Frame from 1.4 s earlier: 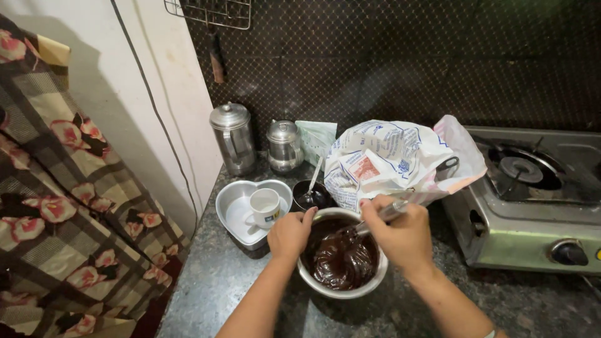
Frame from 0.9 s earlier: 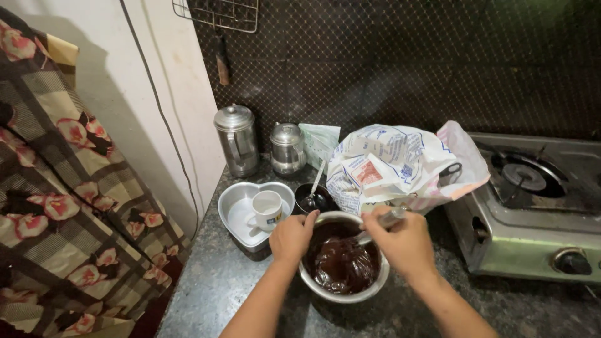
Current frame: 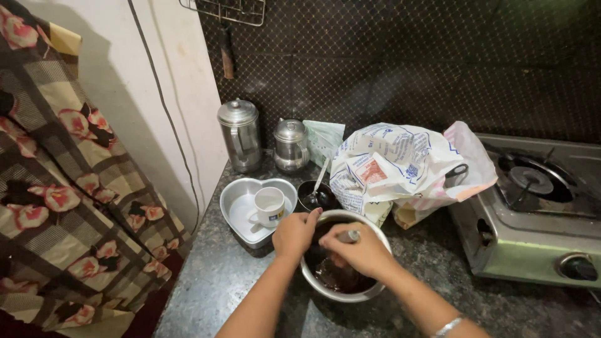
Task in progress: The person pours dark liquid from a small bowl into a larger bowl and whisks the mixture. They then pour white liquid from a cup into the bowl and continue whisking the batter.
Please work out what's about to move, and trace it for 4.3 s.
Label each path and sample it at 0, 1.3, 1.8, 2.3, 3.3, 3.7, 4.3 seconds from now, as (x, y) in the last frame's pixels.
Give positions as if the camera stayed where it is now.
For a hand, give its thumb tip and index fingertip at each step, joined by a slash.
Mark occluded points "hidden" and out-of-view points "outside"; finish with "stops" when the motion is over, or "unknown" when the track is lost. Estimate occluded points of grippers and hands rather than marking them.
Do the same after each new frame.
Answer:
metal whisk: (342, 250) (362, 225) (357, 259) (381, 205) (373, 236) (365, 241) (374, 241)
right hand: (328, 241)/(327, 248) (359, 215)/(360, 224) (349, 252)/(349, 262) (386, 193)/(378, 203) (370, 213)/(373, 223) (357, 221)/(365, 231) (373, 223)/(373, 235)

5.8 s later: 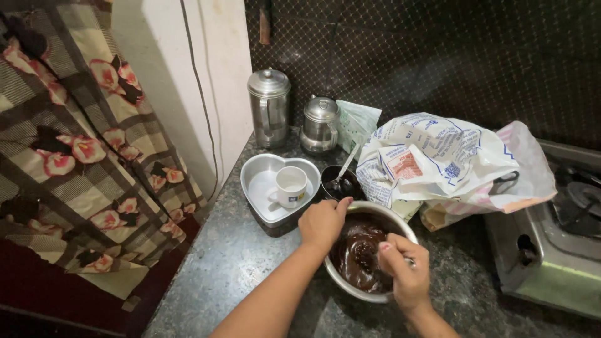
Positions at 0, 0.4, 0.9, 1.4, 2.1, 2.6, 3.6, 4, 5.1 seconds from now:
metal whisk: (385, 260) (387, 239) (375, 252) (379, 209) (408, 230) (364, 248) (386, 266) (400, 219) (397, 243)
right hand: (388, 244)/(393, 264) (399, 210)/(400, 231) (384, 239)/(395, 262) (389, 175)/(391, 192) (411, 206)/(416, 231) (384, 228)/(387, 250) (411, 252)/(408, 273) (418, 193)/(414, 211) (411, 217)/(412, 237)

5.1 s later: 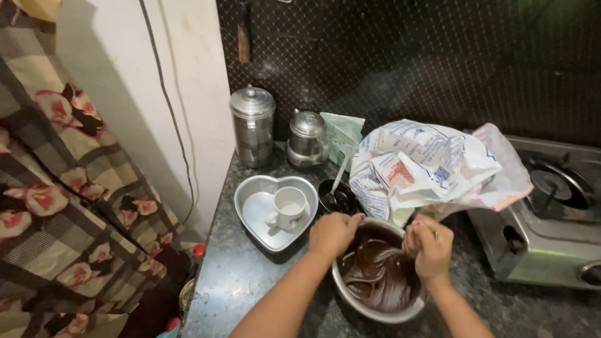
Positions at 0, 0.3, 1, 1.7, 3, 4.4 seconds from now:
metal whisk: (408, 250) (383, 218) (406, 278) (467, 246) (467, 244) (444, 252)
right hand: (419, 223)/(422, 243) (397, 185)/(395, 204) (420, 240)/(427, 268) (521, 192)/(529, 238) (551, 191)/(553, 240) (477, 206)/(485, 246)

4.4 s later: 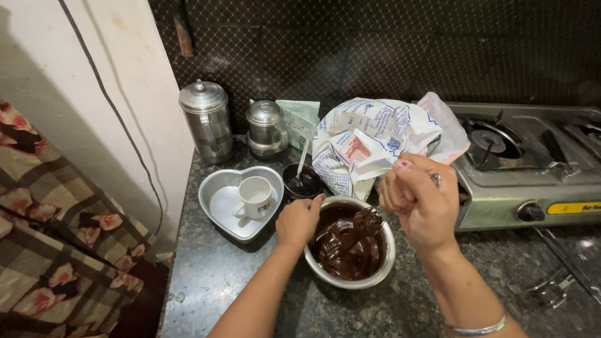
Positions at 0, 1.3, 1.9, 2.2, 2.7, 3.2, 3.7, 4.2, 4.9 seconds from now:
metal whisk: (387, 209) (361, 237) (342, 201) (332, 234) (379, 238) (340, 203) (360, 254) (357, 208) (344, 247)
right hand: (408, 163)/(420, 198) (369, 231)/(380, 251) (356, 166)/(358, 183) (343, 198)/(350, 218) (378, 213)/(389, 233) (350, 168)/(353, 185) (365, 222)/(375, 242) (360, 178)/(364, 195) (348, 213)/(357, 231)

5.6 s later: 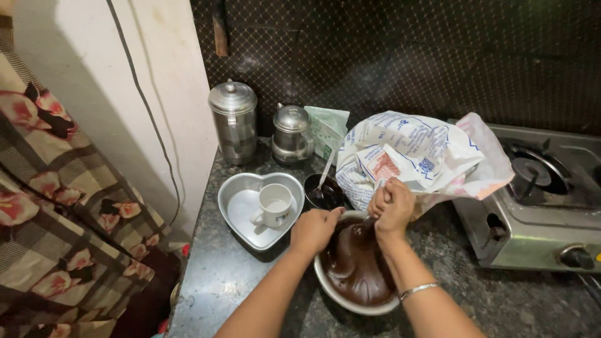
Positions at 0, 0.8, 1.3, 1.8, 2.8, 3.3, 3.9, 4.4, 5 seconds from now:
metal whisk: (376, 215) (401, 254) (433, 224) (379, 252) (429, 230) (375, 265) (414, 245) (368, 217) (393, 271)
right hand: (392, 183)/(392, 199) (423, 214)/(426, 236) (504, 169)/(504, 207) (398, 210)/(399, 239) (500, 174)/(493, 213) (383, 223)/(383, 245) (460, 201)/(462, 230) (386, 184)/(383, 202) (401, 249)/(405, 269)

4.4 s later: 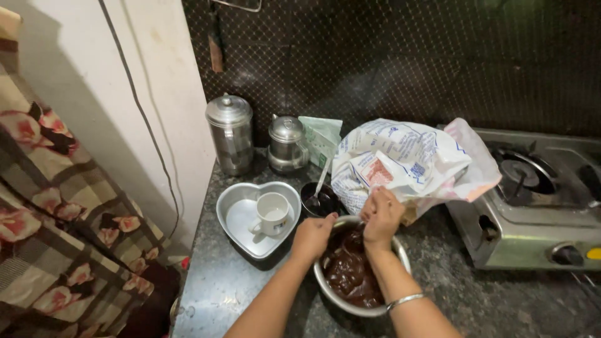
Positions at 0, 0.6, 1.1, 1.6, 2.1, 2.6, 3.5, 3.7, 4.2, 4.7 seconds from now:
metal whisk: (364, 223) (391, 275) (342, 233) (399, 268) (345, 245) (402, 257) (398, 274) (391, 237) (366, 275) (431, 230)
right hand: (380, 190)/(378, 208) (397, 253)/(402, 273) (357, 201)/(359, 220) (406, 247)/(411, 264) (361, 213)/(364, 232) (409, 232)/(416, 251) (408, 248)/(414, 265) (401, 207)/(404, 222) (377, 252)/(383, 270) (498, 194)/(494, 226)

